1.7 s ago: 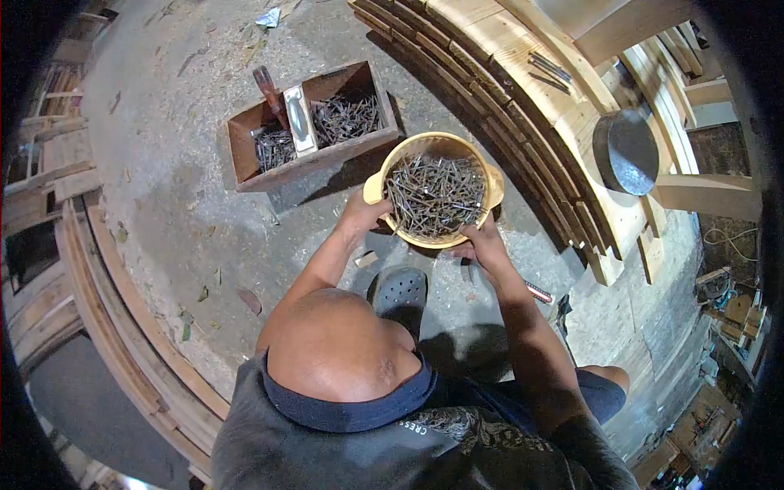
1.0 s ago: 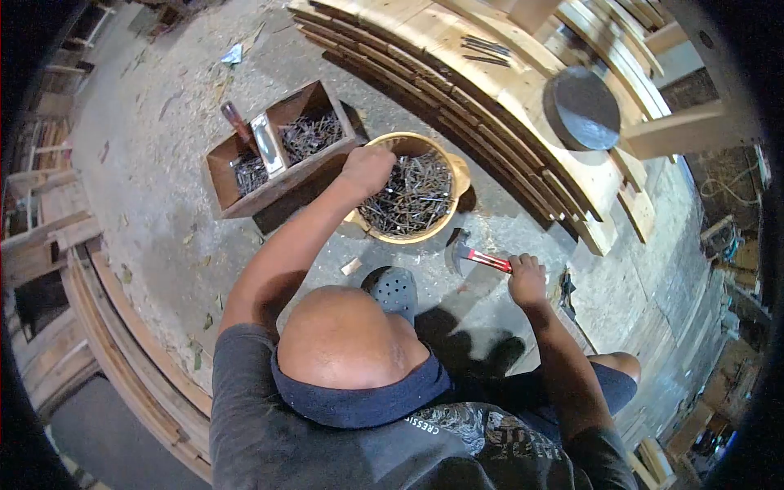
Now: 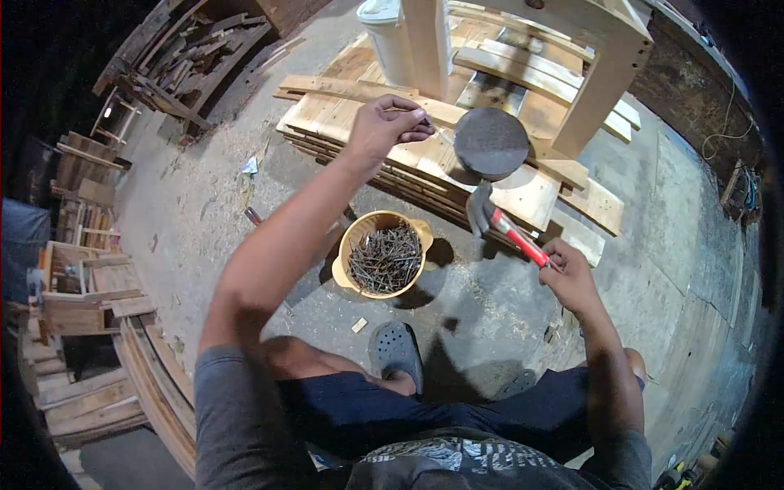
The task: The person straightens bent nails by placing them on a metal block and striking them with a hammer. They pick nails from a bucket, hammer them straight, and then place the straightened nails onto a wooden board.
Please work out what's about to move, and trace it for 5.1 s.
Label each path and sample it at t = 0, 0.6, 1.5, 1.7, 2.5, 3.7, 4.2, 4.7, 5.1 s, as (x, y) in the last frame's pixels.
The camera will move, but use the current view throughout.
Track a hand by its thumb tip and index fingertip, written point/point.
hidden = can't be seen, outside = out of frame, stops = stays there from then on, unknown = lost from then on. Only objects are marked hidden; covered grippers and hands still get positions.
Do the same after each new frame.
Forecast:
red-handled claw hammer: (512, 233) (550, 175) (485, 175) (490, 158) (482, 176) (514, 174) (511, 174) (511, 164) (512, 165)
steel nail: (439, 132) (477, 150) (472, 153) (480, 150) (474, 156) (406, 139) stops
left hand: (419, 113)/(416, 110) (458, 156)/(457, 163) (461, 155)/(459, 163) (461, 155)/(460, 163) (463, 158)/(460, 163) (415, 144)/(414, 152) (345, 193)/(344, 183) (369, 270)/(371, 251) (369, 245)/(367, 233)
right hand: (543, 272)/(543, 261) (546, 220)/(547, 219) (513, 225)/(510, 191) (515, 212)/(514, 170) (515, 220)/(510, 182) (529, 212)/(531, 178) (526, 210)/(529, 177) stops

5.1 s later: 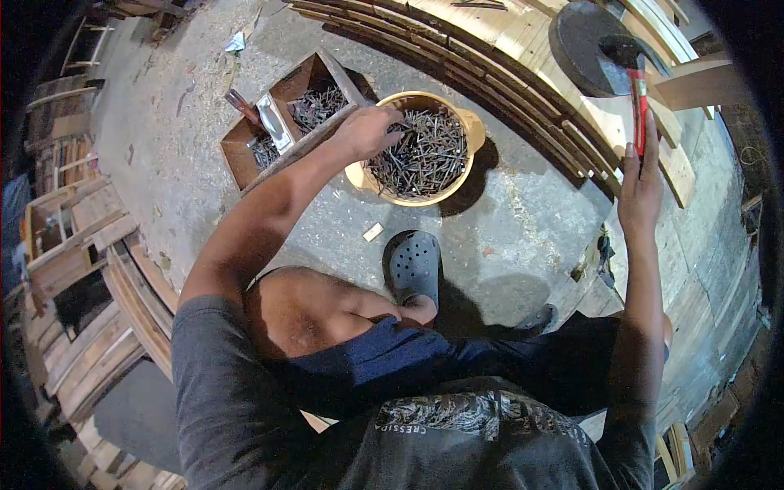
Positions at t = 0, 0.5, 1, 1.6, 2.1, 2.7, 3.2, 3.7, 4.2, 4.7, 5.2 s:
red-handled claw hammer: (638, 96) (640, 97) (639, 101) (640, 105) (640, 106) (640, 105) (639, 101) (639, 99) (641, 107) (658, 110) (640, 103)
steel nail: hidden hidden hidden hidden hidden (409, 159) (370, 118) (388, 119) (509, 42) (573, 57) (584, 56)
left hand: (399, 137)/(397, 119) (418, 119)/(418, 103) (450, 155)/(451, 149) (415, 146)/(413, 134) (426, 173)/(424, 165) (414, 163)/(413, 158) (373, 122)/(373, 112) (382, 127)/(380, 117) (480, 49)/(474, 50) (555, 62)/(547, 58) (554, 62)/(552, 53)
right hand: (631, 147)/(647, 116) (633, 147)/(648, 113) (631, 147)/(646, 115) (631, 147)/(647, 114) (631, 147)/(648, 115) (631, 147)/(648, 115) (630, 147)/(646, 115) (632, 149)/(647, 116) (636, 151)/(651, 117) (657, 167)/(671, 127) (647, 164)/(654, 120)

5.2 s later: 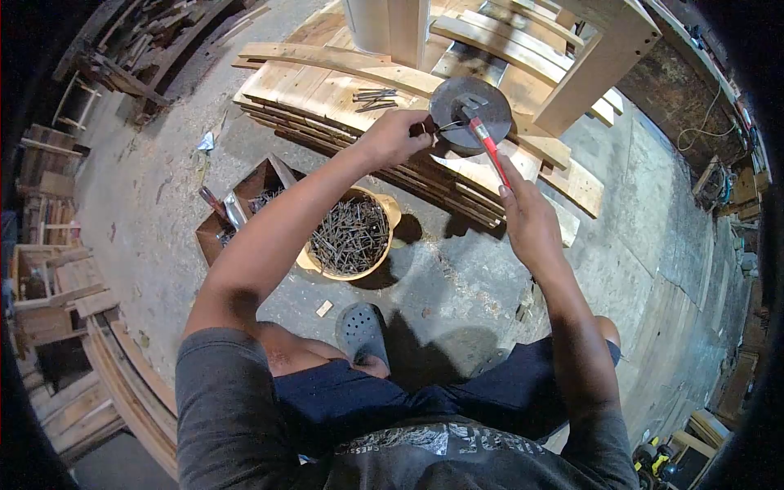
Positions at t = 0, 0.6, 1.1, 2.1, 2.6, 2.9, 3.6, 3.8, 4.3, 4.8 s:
red-handled claw hammer: (488, 146) (494, 143) (495, 139) (493, 132) (486, 131) (487, 124) (488, 135) (487, 131) (506, 123) (485, 138)
left hand: (427, 139)/(426, 132) (429, 134)/(431, 134) (427, 130)/(431, 138) (439, 128)/(432, 140) stops
right hand: (507, 191)/(503, 154) (512, 188)/(513, 151) (510, 185)/(512, 149) (509, 184)/(510, 145) (502, 186)/(500, 145) (507, 181)/(506, 142) (507, 188)/(505, 148) (506, 185)/(504, 145) (513, 181)/(517, 143) (508, 185)/(507, 147)

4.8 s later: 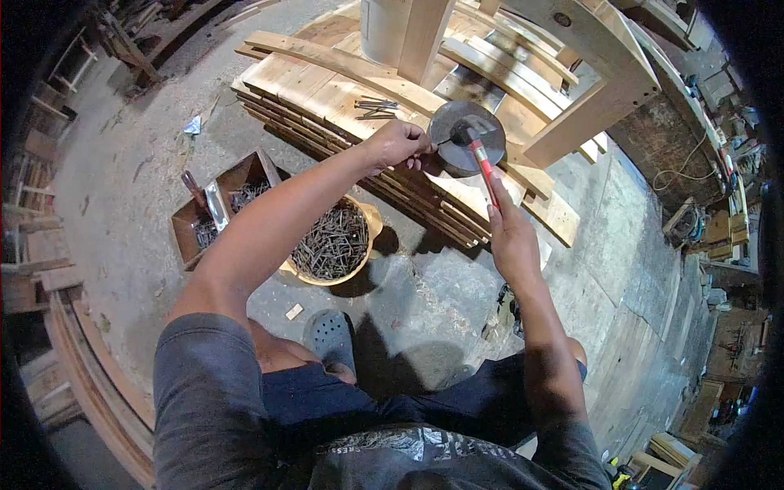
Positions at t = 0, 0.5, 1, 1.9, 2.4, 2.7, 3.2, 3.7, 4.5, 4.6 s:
red-handled claw hammer: (483, 163) (483, 163) (500, 167) stops
steel nail: (445, 142) (444, 143) (363, 99) hidden hidden hidden hidden hidden hidden hidden
steel nail: hidden hidden hidden hidden (383, 99) (355, 82) hidden hidden hidden hidden
left hand: (435, 146)/(427, 156) (434, 145)/(427, 154) (357, 106)/(351, 103) (374, 110)/(375, 109) (369, 101)/(374, 99) (344, 89)/(346, 87) (348, 90)/(350, 89) (365, 108)/(362, 104) (354, 99)/(351, 92) (354, 98)/(351, 92)

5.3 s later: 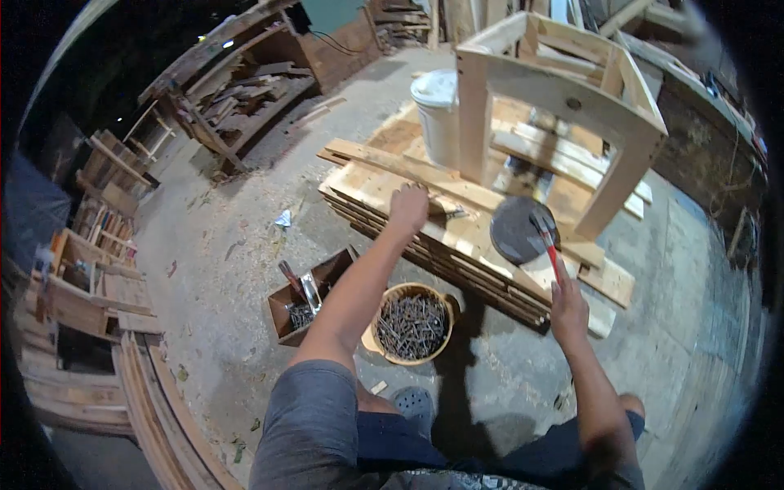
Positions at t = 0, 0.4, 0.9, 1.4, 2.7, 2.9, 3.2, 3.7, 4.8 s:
steel nail: hidden hidden hidden (445, 202) (452, 205) (454, 205) (435, 198) (429, 201) (429, 201)
left hand: (419, 202)/(419, 198) (417, 198)/(418, 197) (432, 214)/(430, 209) (428, 208)/(427, 203) (454, 208)/(442, 206) (458, 209)/(442, 206) (438, 206)/(428, 205) (415, 227)/(410, 225) (423, 223)/(414, 217)

